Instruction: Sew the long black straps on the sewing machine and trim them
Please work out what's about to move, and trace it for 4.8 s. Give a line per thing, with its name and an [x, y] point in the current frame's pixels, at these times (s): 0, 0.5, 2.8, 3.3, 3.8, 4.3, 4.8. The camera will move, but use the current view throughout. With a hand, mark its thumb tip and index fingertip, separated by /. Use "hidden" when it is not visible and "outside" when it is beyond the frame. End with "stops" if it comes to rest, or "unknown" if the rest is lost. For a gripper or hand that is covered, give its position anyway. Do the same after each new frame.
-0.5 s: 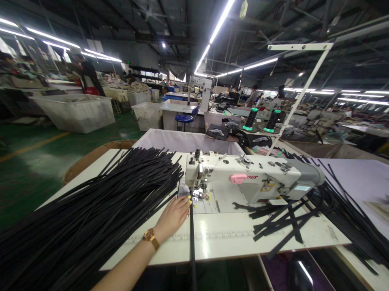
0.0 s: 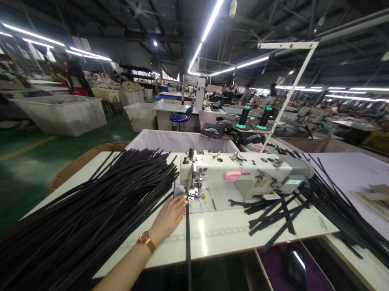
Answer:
long black strap: [188, 238] [186, 230] hidden hidden hidden hidden hidden
long black strap: hidden hidden hidden hidden [184, 239] [188, 226] [187, 228]

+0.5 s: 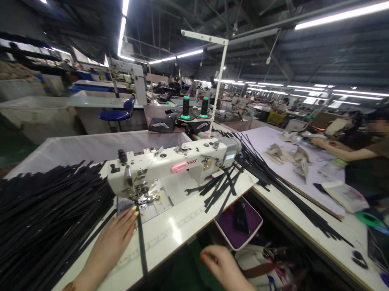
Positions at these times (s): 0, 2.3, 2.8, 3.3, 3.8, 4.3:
long black strap: hidden hidden hidden [138, 253] [140, 237] [139, 240]
left hand: [135, 227]/[138, 214] [131, 221]/[138, 210] [131, 220]/[138, 209] [125, 219]/[130, 208] [127, 220]/[136, 210] [129, 220]/[136, 209]

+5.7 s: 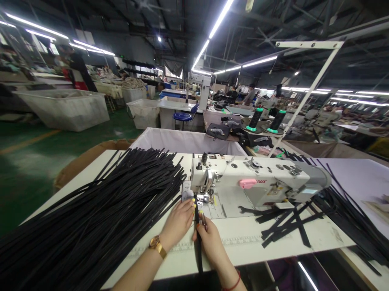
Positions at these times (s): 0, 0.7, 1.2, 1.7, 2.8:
small thread snips: [203, 220] [207, 231] hidden hidden [189, 205]
long black strap: [198, 240] [200, 237] [199, 228] [198, 219] [201, 243]

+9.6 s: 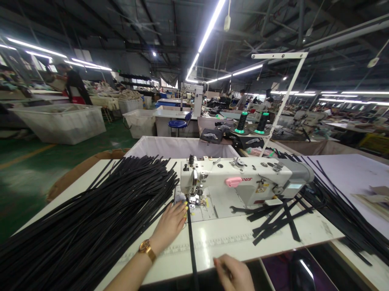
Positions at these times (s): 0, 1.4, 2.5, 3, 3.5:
small thread snips: [225, 269] [215, 236] stops
left hand: [185, 217]/[189, 209] [184, 216]/[189, 208] [183, 196]/[187, 196] [186, 194]/[189, 190] unknown
right hand: [215, 260]/[216, 276] [214, 234]/[214, 240] stops

